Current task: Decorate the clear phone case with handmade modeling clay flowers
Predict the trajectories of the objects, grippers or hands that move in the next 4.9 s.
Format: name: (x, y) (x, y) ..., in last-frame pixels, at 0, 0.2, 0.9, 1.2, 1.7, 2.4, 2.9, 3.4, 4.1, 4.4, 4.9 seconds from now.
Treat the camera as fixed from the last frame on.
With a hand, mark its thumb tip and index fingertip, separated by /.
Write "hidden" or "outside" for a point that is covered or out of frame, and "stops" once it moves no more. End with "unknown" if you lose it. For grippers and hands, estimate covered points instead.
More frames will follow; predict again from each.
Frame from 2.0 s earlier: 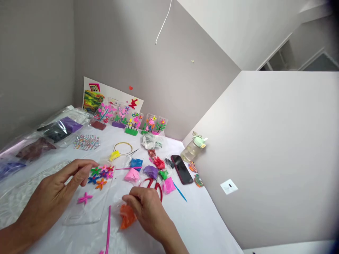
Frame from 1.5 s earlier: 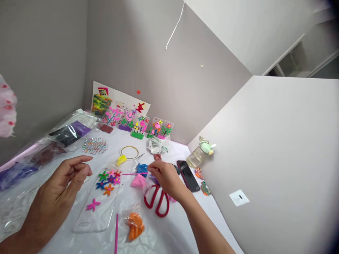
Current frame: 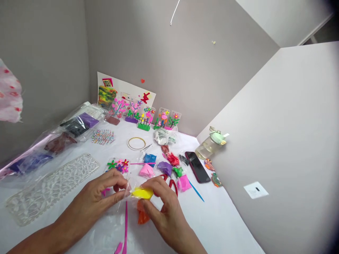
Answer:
bag of yellow clay: (141, 193) (143, 195) (141, 198) (149, 183) (148, 192) (154, 202) (161, 195) (154, 206) (149, 203) (152, 212) (145, 211)
small piece of yellow clay: hidden hidden (129, 197) (129, 184) (132, 189) (137, 200) (124, 177) (129, 187) (137, 201) (135, 194) (141, 206)
left hand: (129, 190)/(127, 195) (130, 195)/(132, 193) (127, 197)/(127, 200) (125, 179)/(124, 186) (128, 187)/(129, 190) (137, 199)/(134, 205) (123, 176)/(129, 173) (134, 192)/(137, 194) (135, 202)/(138, 202) (135, 196)/(136, 198) (139, 207)/(143, 210)
right hand: (143, 201)/(138, 197) (144, 201)/(138, 196) (141, 202)/(135, 201) (148, 187)/(146, 175) (146, 191)/(149, 186) (135, 203)/(139, 200) (157, 196)/(155, 194) (143, 200)/(146, 193) (134, 205)/(138, 181) (139, 197)/(139, 184) (137, 207)/(136, 182)

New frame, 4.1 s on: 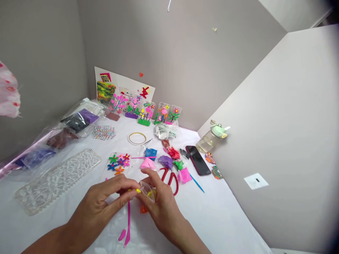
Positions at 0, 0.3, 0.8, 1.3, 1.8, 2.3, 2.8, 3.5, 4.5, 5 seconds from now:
bag of yellow clay: (150, 193) (153, 200) (147, 200) (155, 189) (160, 181) hidden hidden (172, 187) stops
small piece of yellow clay: (138, 190) (136, 185) (142, 196) (136, 191) (130, 186) (127, 179) hidden hidden (106, 177) hidden
left hand: (136, 191)/(139, 192) (136, 186)/(137, 189) (141, 196)/(145, 199) (140, 197)/(140, 204) (134, 187)/(130, 190) (129, 177)/(131, 180) (121, 169)/(122, 176) (105, 169)/(104, 169) (108, 177)/(108, 176) (107, 179)/(109, 184)
right hand: (136, 195)/(138, 172) (140, 186)/(140, 175) (139, 197)/(137, 173) (141, 196)/(132, 171) (157, 191)/(153, 171) (146, 208)/(145, 184) (142, 197)/(139, 188) (125, 209)/(122, 206) (132, 199)/(130, 203) (131, 199)/(128, 205)

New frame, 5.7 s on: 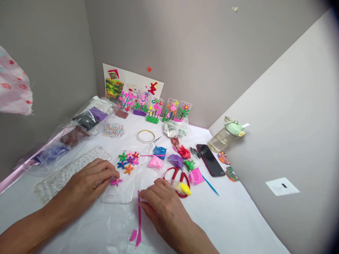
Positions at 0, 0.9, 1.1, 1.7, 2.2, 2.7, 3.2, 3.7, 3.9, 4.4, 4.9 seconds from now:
small piece of yellow clay: hidden hidden hidden (108, 176) (114, 180) (121, 183) hidden hidden hidden hidden hidden
pink clay flower: (117, 181) (117, 171) (118, 171) (108, 177) (105, 178) (120, 184) (136, 203) (142, 192) stops
left hand: (114, 178)/(119, 181) (114, 175)/(112, 177) (116, 173)/(115, 176) (110, 171)/(108, 173) (103, 173)/(106, 177) (121, 179)/(121, 178) (138, 194)/(140, 187) (140, 193)/(140, 197) (140, 193)/(139, 198) (142, 194)/(140, 200) (144, 192)/(139, 200)
right hand: (142, 200)/(141, 205) (141, 201)/(139, 204) (141, 202)/(138, 203) (141, 202)/(138, 203) (141, 201)/(138, 204) (140, 202)/(136, 195) (131, 206)/(140, 195) (143, 193)/(143, 189) (141, 194)/(144, 192) stops

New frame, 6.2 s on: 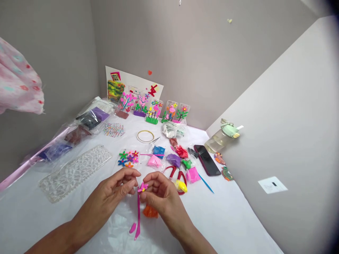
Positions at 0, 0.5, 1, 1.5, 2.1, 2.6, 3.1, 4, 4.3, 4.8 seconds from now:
left hand: (136, 180)/(139, 178) (140, 188)/(138, 190) (140, 191)/(140, 196) (140, 190)/(138, 193) (139, 187)/(139, 190) (141, 187)/(140, 188) (141, 186)/(140, 189) (142, 186)/(138, 188) (140, 186)/(138, 190) (140, 187)/(136, 188)
right hand: (135, 196)/(143, 183) (138, 192)/(144, 190) (135, 194)/(143, 191) (136, 191)/(141, 191) (141, 190)/(143, 191) (135, 199)/(143, 186) (138, 191)/(142, 190) (140, 189)/(144, 189) (140, 189)/(141, 186) (135, 194)/(140, 190)

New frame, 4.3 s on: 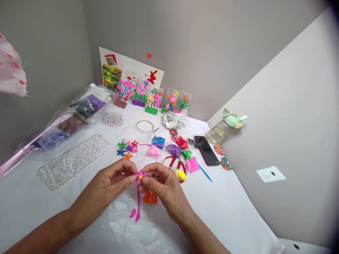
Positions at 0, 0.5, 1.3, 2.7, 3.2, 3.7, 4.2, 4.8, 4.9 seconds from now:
small piece of yellow clay: (140, 177) hidden hidden (141, 175) (139, 177) (140, 181) (139, 178) (117, 158) (118, 158)
pink clay flower: (140, 176) (138, 178) (137, 179) (140, 176) (139, 177) (140, 181) (138, 178) (117, 158) (118, 158)
left hand: (139, 175)/(137, 179) (139, 176)/(135, 177) (140, 180)/(137, 174) (139, 175)/(138, 175) (140, 175)/(138, 178) (141, 177)/(139, 182) (137, 173)/(136, 176) (116, 156)/(116, 158) (117, 155)/(117, 158)
right hand: (139, 178)/(141, 175) (134, 183)/(139, 179) (138, 178)/(138, 180) (140, 176)/(142, 177) (133, 182)/(140, 177) (138, 175)/(140, 179) (141, 173)/(144, 176) stops

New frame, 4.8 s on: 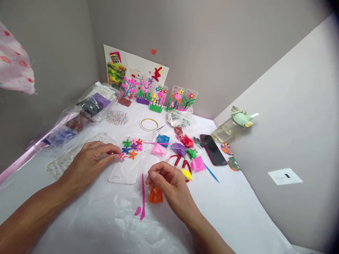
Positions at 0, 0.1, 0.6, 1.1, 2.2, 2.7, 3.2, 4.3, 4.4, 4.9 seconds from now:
pink plastic sculpting tool: (143, 197) (143, 197) (143, 197) (143, 206) (141, 195) (144, 197) (145, 189) (137, 137) (136, 138) (137, 141)
left hand: (121, 154)/(121, 155) (122, 153)/(122, 156) (123, 154)/(122, 156) (121, 153)/(120, 154) (121, 158)/(119, 161) (119, 155)/(118, 155) (112, 180)/(116, 184) unknown
right hand: (147, 170)/(149, 177) (147, 171)/(149, 177) (147, 172)/(148, 179) (142, 189)/(141, 197) (142, 199)/(142, 204) (148, 190)/(145, 195) (151, 192)/(140, 191) (141, 134)/(134, 145) (142, 133)/(137, 148) (138, 139)/(137, 147)

